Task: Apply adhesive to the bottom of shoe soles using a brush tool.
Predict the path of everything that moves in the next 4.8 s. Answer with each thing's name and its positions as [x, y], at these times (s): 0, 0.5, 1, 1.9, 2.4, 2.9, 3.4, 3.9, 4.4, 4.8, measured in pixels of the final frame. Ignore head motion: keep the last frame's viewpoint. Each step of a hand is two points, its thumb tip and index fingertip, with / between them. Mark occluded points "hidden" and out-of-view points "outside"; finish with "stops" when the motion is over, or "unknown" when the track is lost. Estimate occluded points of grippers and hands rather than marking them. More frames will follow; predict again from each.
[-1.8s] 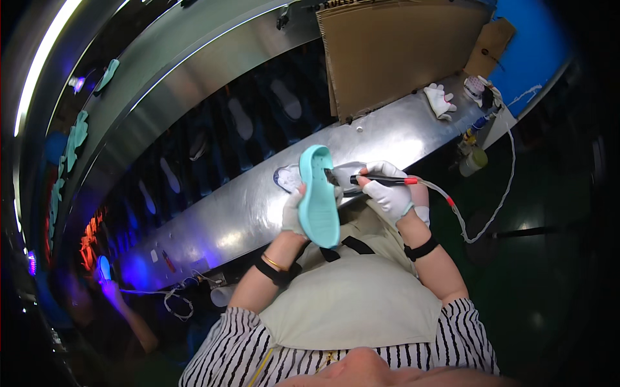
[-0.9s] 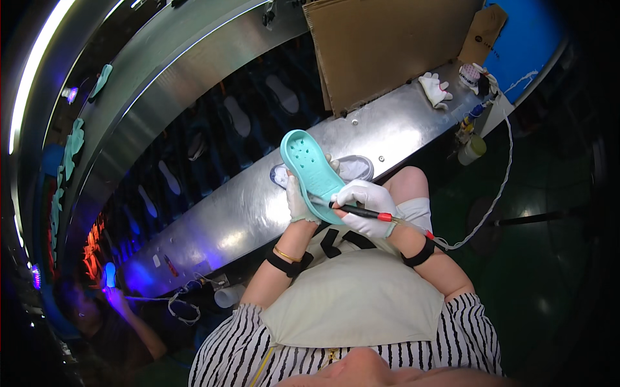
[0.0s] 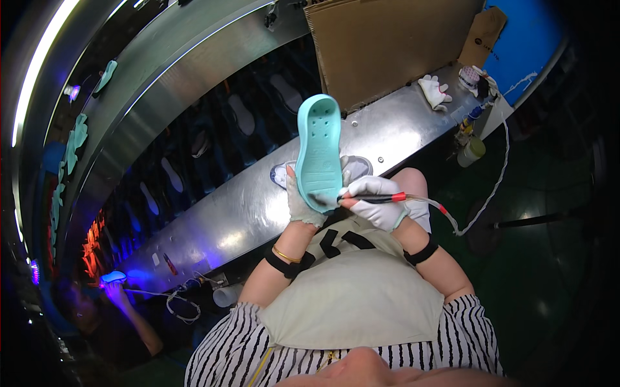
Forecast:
turquoise shoe sole: [319, 154] [319, 147] [342, 165] [326, 159] [329, 171] [315, 166] [303, 143] outside outside outside
black and red glue brush with hose: [362, 198] [361, 208] [354, 195] [363, 173] [369, 137] [366, 169] [354, 179] [395, 165] [395, 166] [368, 173]
left hand: [286, 165]/[327, 149] [284, 153]/[324, 144] [307, 150]/[334, 160] [294, 160]/[329, 155] [297, 169]/[336, 164] [285, 168]/[320, 162] [268, 150]/[301, 138] outside [115, 94]/[104, 76] [87, 148]/[84, 142]
right hand: [345, 203]/[347, 196] [347, 213]/[346, 205] [345, 211]/[344, 201] [347, 173]/[348, 171] [355, 138]/[360, 136] [354, 175]/[356, 169] [353, 182]/[350, 182] [389, 172]/[396, 168] [384, 172]/[388, 163] [358, 178]/[360, 169]

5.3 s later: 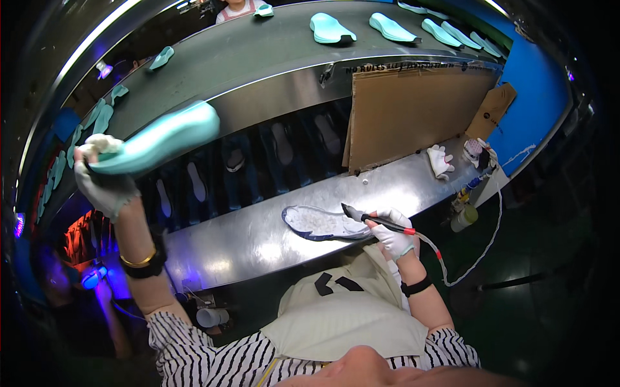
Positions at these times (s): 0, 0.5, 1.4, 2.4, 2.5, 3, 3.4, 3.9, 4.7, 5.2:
turquoise shoe sole: [160, 140] [329, 260] [328, 246] [318, 223] [321, 219] [342, 224] [349, 231] [331, 207] [340, 238] [330, 225]
black and red glue brush with hose: [379, 221] [384, 228] [357, 248] [367, 258] [365, 254] [362, 256] [362, 256] [378, 245] [369, 237] [361, 249]
left hand: [86, 149]/[100, 158] [305, 220]/[346, 223] [299, 215]/[334, 212] [289, 223]/[334, 214] [292, 217]/[335, 210] [317, 209]/[354, 218] [341, 214]/[355, 222] [314, 195]/[332, 198] [315, 220]/[347, 220] [303, 209]/[334, 204]
right hand: [368, 223]/[372, 217] [376, 229]/[379, 221] [345, 251]/[346, 243] [352, 262]/[356, 256] [354, 255]/[357, 250] [352, 265]/[355, 258] [353, 267]/[355, 260] [364, 257]/[368, 250] [354, 237]/[357, 231] [351, 250]/[353, 245]

